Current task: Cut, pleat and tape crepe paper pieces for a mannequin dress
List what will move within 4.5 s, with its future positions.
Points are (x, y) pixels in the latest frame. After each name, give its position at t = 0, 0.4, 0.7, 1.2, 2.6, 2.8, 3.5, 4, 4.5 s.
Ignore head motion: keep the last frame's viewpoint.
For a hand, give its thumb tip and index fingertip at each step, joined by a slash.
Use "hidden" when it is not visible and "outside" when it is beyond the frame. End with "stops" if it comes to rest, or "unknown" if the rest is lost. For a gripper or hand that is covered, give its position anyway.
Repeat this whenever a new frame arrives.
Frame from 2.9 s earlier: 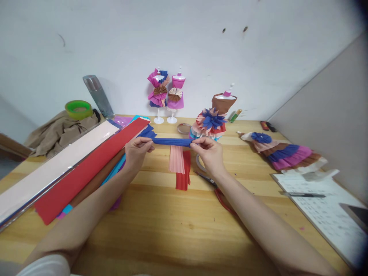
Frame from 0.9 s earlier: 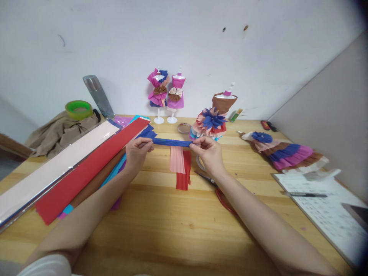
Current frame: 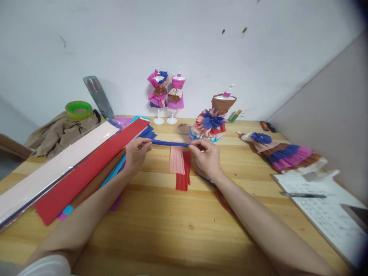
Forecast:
right hand: (190, 145)/(190, 147) (190, 145)/(193, 148) (188, 145)/(194, 147) (188, 146)/(194, 149) (192, 144)/(197, 147) (191, 144)/(197, 147) (192, 145)/(197, 147) (193, 145)/(191, 144) (193, 144)/(190, 141)

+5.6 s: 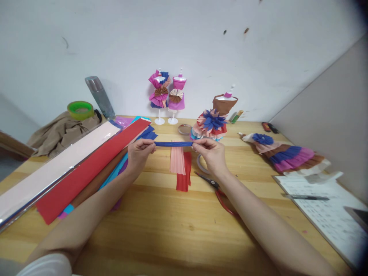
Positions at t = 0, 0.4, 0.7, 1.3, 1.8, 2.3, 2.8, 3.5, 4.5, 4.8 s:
pleated blue crepe paper piece: (174, 144) (174, 147) (176, 150) (176, 155) (178, 155) (174, 157) (174, 157) (173, 158) (179, 179) (173, 188)
left hand: (155, 145)/(154, 143) (157, 148)/(157, 141) (157, 152)/(163, 151) (168, 160)/(159, 166) (166, 160)/(166, 163) (157, 161)/(165, 164) (169, 162)/(164, 167) (166, 164)/(165, 169) (166, 181)/(159, 188) (168, 190)/(162, 197)
right hand: (192, 145)/(194, 144) (193, 146)/(188, 143) (195, 146)/(194, 149) (195, 145)/(193, 150) (192, 147)/(193, 153) (190, 150)/(191, 155) (189, 152)/(189, 156) (188, 152)/(188, 156) (177, 195)/(173, 166) (171, 191)/(171, 190)

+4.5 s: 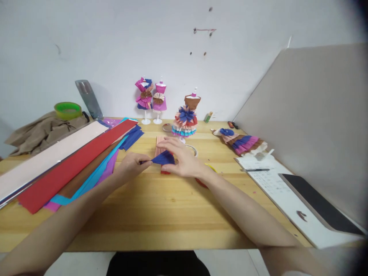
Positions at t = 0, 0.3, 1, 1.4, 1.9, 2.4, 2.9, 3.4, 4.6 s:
pleated blue crepe paper piece: (162, 159) (158, 167) (155, 166) (154, 154) (150, 149) (153, 151) (155, 154) (155, 155) (151, 153)
white tape roll: (189, 151) (189, 151) (189, 151) (189, 151) (187, 152) (179, 159) (170, 167) (168, 167) (164, 165)
left hand: (152, 162)/(146, 169) (154, 169)/(148, 176) (153, 170)/(149, 175) (149, 161)/(145, 168) (146, 157)/(143, 163) (150, 160)/(148, 166) (150, 162)/(149, 168) (149, 163)/(145, 172) (145, 160)/(143, 168)
right hand: (160, 169)/(156, 148) (156, 170)/(156, 169) (165, 163)/(164, 168) (190, 150)/(187, 151) (196, 160)/(192, 159) (192, 163)/(189, 160) (182, 165)/(181, 165) (179, 165)/(179, 165) (172, 169)/(172, 168)

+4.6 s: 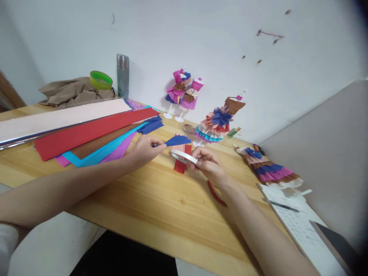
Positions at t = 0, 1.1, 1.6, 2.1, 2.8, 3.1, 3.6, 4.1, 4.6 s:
pleated blue crepe paper piece: (174, 141) (172, 136) (175, 138) (171, 145) (173, 140) (174, 135) (165, 118) (162, 123) (164, 125)
white tape roll: (184, 158) (158, 171) (155, 171) stops
scissors with red and yellow handles: (213, 186) (213, 186) (213, 186) (213, 186) (210, 179) (218, 163) (190, 149) (186, 159) (181, 162)
left hand: (164, 146)/(160, 154) (163, 142)/(160, 148) (164, 143)/(162, 149) (163, 149)/(158, 156) (163, 145)/(163, 151) (164, 144)/(161, 151) (159, 129)/(158, 136) (160, 132)/(159, 137) (163, 132)/(160, 140)
right hand: (194, 164)/(194, 163) (169, 181)/(164, 183) (165, 179)/(165, 181) (165, 184)/(162, 186) (220, 189)/(210, 174) (216, 173)/(214, 155) (185, 153)/(185, 146) (179, 169)/(181, 157) (174, 170)/(177, 159)

